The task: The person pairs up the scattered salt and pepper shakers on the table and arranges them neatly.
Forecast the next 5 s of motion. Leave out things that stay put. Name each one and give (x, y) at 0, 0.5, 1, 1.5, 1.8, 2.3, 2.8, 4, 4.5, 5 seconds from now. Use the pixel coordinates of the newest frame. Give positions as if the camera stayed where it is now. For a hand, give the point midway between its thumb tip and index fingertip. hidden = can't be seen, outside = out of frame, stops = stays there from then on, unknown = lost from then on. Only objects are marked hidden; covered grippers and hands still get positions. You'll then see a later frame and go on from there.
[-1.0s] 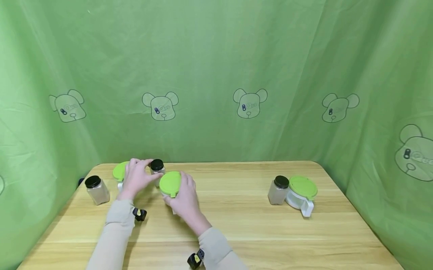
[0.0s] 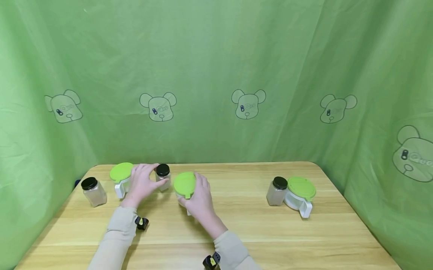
glass shaker with black lid: (163, 176) (169, 178) (174, 179) (181, 181) (186, 184) (193, 187) (203, 187) (218, 189) stops
white seasoning pot with green lid: (186, 190) (195, 189) (203, 189) (211, 190) (215, 190) (222, 191) (229, 191) (240, 191) stops
left hand: (175, 171) (181, 173) (187, 175) (193, 177) (198, 179) (205, 183) (214, 183) (229, 184) stops
right hand: (198, 184) (206, 184) (214, 184) (222, 184) (226, 185) (234, 185) (240, 185) (251, 185) stops

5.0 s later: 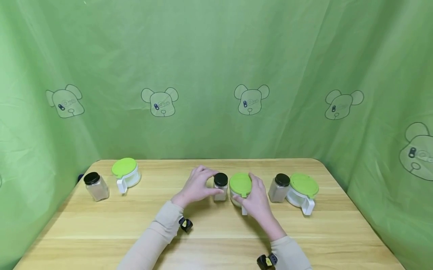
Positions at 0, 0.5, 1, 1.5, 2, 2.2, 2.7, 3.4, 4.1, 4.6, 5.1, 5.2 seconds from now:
left hand: (232, 182) (231, 181) (232, 181) (233, 182) (234, 184) (234, 183) (234, 183) (230, 172) (213, 178) (194, 181) (180, 184) (178, 185)

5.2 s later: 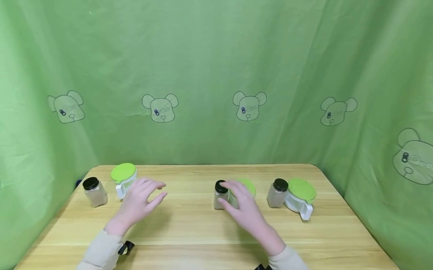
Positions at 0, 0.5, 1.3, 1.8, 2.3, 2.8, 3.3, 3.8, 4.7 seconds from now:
left hand: (177, 189) (164, 186) (136, 177) (117, 176) (109, 178) (104, 180) (105, 182) stops
right hand: (230, 191) (209, 196) (183, 197) (168, 195) (158, 194) (151, 189) (145, 184) (140, 178) (137, 180)

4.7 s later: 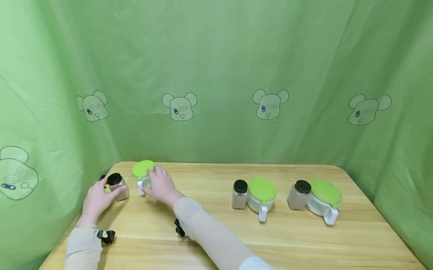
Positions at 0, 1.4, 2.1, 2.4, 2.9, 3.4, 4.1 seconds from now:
white seasoning pot with green lid: (145, 175) (146, 179) (146, 180) (146, 180) (147, 180) (149, 181) (152, 181)

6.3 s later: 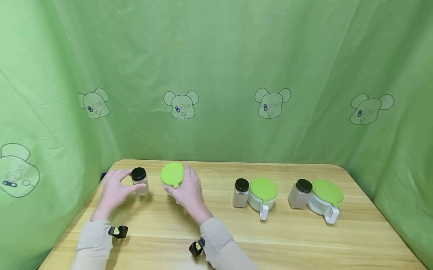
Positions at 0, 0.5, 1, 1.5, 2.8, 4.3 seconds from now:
glass shaker with black lid: (140, 181) (147, 182) (154, 182) (161, 184) (176, 189) (184, 192)
white seasoning pot with green lid: (174, 179) (181, 182) (187, 184) (193, 185) (204, 189) (205, 192)
left hand: (151, 177) (157, 178) (164, 179) (171, 180) (186, 184) (195, 187)
right hand: (185, 174) (191, 176) (198, 177) (205, 179) (215, 183) (218, 186)

